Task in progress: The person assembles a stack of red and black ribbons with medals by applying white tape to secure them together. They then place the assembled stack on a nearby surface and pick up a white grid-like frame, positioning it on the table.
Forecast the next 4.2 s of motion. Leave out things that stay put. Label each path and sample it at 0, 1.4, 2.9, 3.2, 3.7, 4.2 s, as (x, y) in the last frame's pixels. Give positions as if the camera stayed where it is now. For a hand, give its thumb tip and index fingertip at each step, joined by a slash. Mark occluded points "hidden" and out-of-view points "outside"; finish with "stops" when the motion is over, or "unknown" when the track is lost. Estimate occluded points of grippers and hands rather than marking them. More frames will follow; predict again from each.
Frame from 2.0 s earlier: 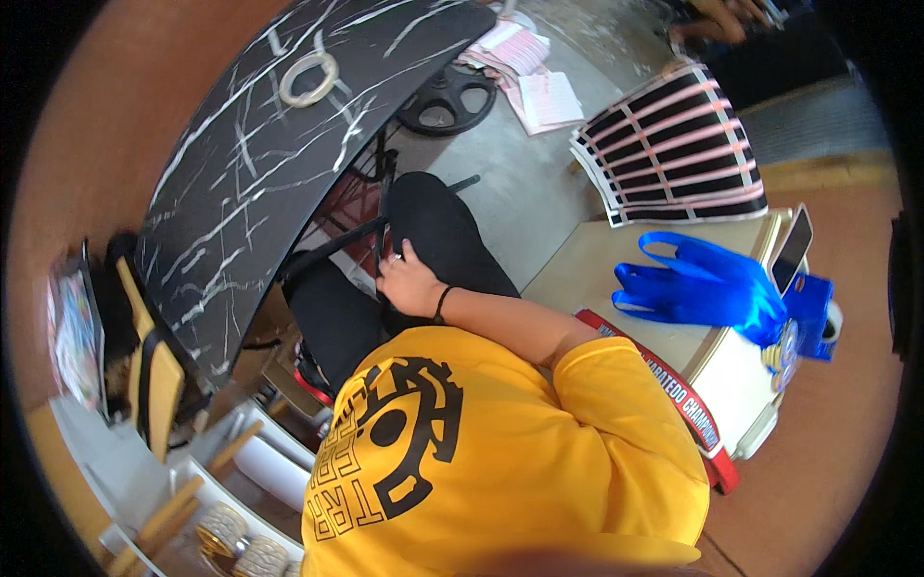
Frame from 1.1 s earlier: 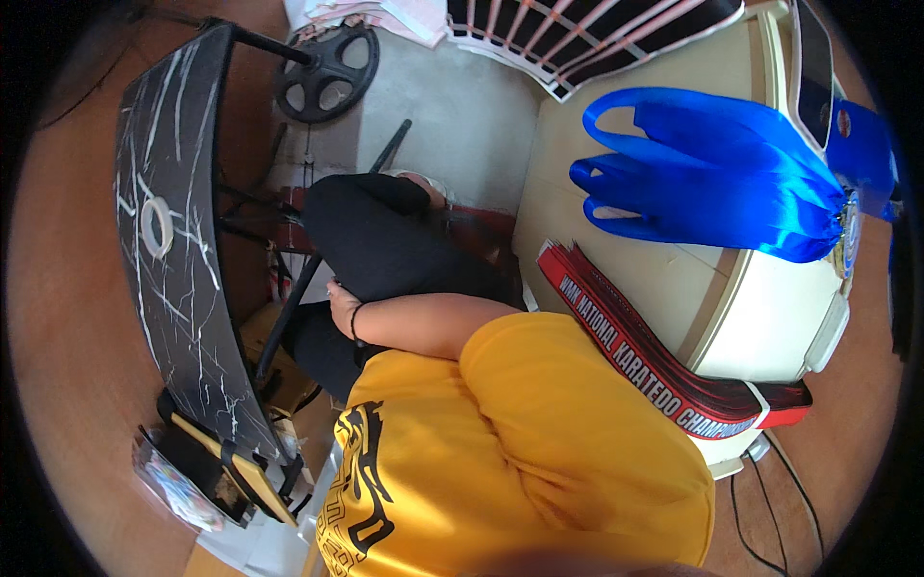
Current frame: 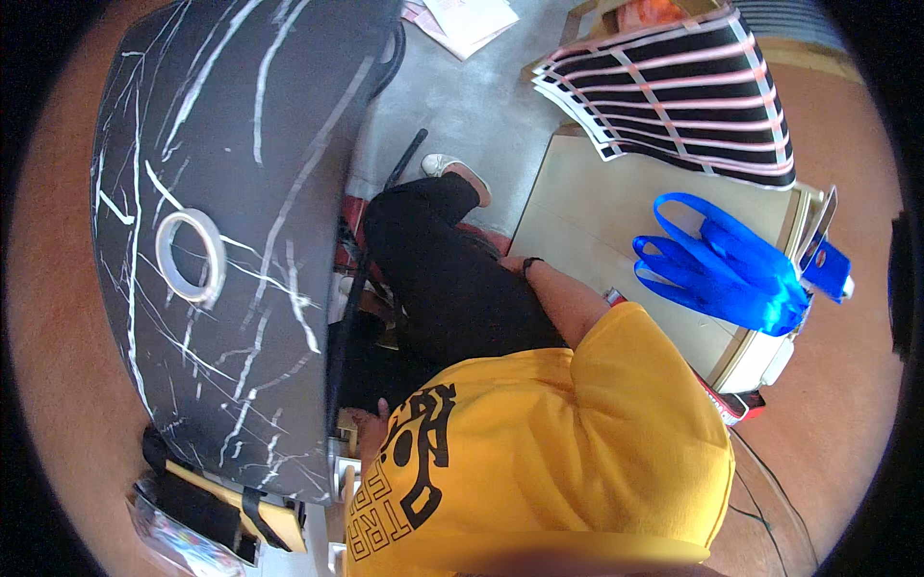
white tape roll: (191, 257) (191, 257) (191, 257) (191, 257) (180, 255) (356, 483)
left hand: (378, 400)/(341, 405) (393, 376)/(357, 392) (400, 403)/(378, 394) (403, 423)/(382, 402) (399, 437)/(380, 417) (368, 475)/(360, 468)
right hand: (485, 274)/(485, 277) (476, 215)/(480, 210) (453, 158)/(445, 154) (404, 164)/(389, 164) (223, 221)/(211, 220) (369, 440)/(353, 456)

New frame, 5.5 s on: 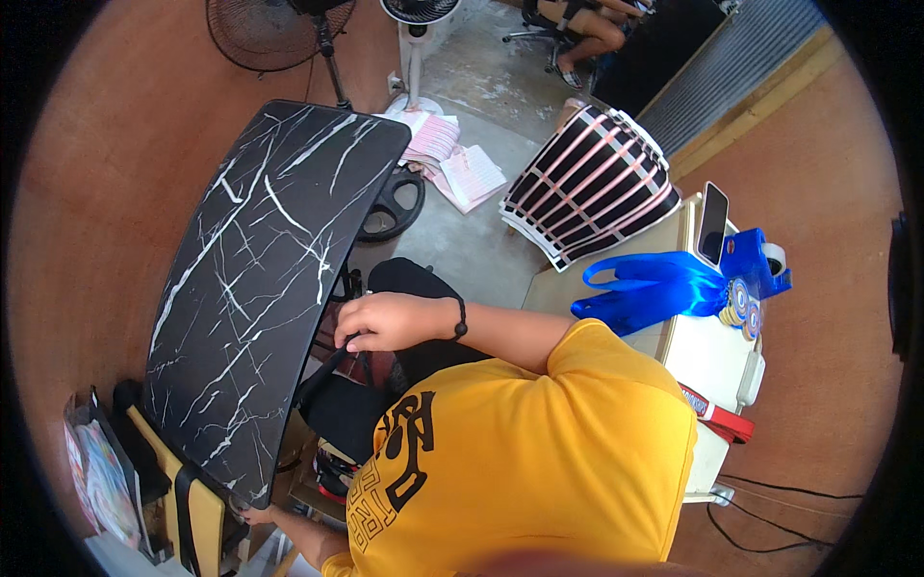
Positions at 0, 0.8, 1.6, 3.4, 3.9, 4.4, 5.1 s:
white sheet with taped black and red ribbons: (589, 185) (593, 182) (536, 201) (293, 303) (252, 347) (227, 405) (214, 430)
left hand: (245, 492)/(233, 507) (281, 516)/(271, 528) (309, 383)/(272, 371) (189, 436)/(187, 425) (214, 458)/(215, 456) (220, 479)/(222, 479) (250, 490)/(252, 488)
right hand: (353, 350)/(344, 345) (513, 208)/(514, 195) (469, 207)/(465, 207) (403, 78)/(368, 74) (411, 93)/(396, 92) (244, 314)/(228, 293) (234, 475)/(223, 471)

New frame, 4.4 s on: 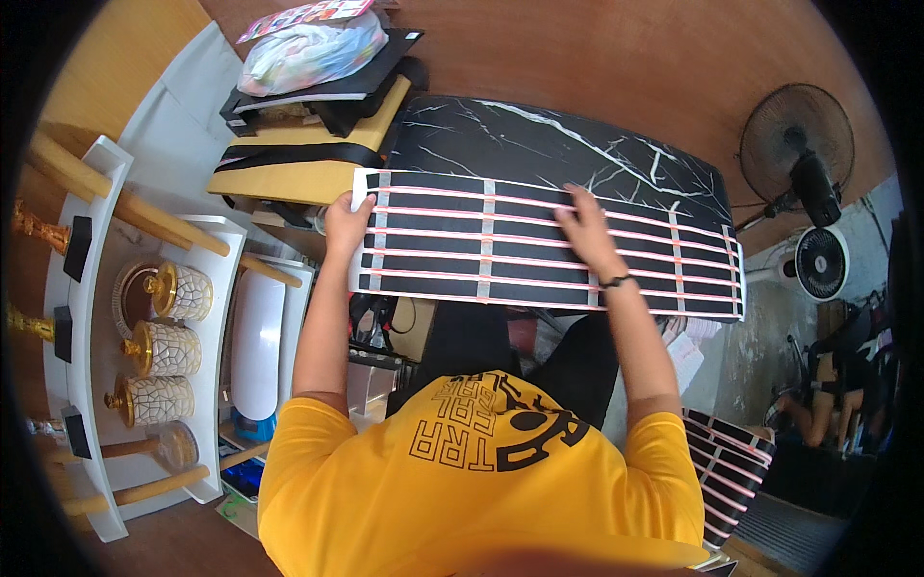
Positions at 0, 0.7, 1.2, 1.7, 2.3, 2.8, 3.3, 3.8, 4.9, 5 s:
left hand: (371, 198)/(367, 199) (372, 237)/(371, 236) (380, 214)/(371, 195) (382, 217)/(391, 193) (391, 217)/(394, 192) (378, 203)/(377, 185) (374, 214)/(365, 187) (386, 217)/(387, 194) (401, 221)/(392, 186) (406, 222)/(390, 186)
right hand: (564, 212)/(574, 189) (393, 220)/(392, 205) (394, 224)/(399, 210) (393, 225)/(400, 215) (387, 229)/(401, 220) (391, 229)/(397, 224) (397, 217)/(400, 212) (424, 215)/(419, 199) (424, 211)/(424, 205) (424, 210)/(425, 205)

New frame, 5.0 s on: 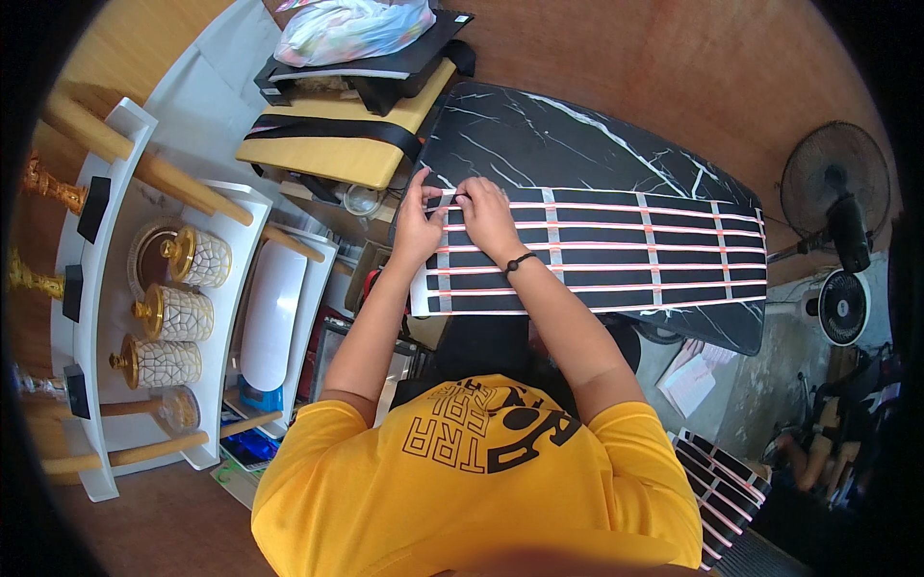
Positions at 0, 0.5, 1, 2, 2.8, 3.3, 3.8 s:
white sheet with taped black and red ribbons: (603, 251) (604, 251) (605, 251) (603, 253) (601, 244) (622, 226) (615, 225)
left hand: (441, 210)/(428, 170) (449, 209)/(416, 170) (453, 209)/(419, 175) (452, 211)/(427, 177) (443, 201)/(424, 174) (425, 176)/(418, 153) (424, 173)/(420, 141)
right hand: (460, 199)/(462, 194) (456, 204)/(459, 198) (456, 201)/(463, 195) (459, 192)/(463, 190) (456, 184)/(458, 180) (457, 182)/(462, 160) (702, 299)/(712, 286)

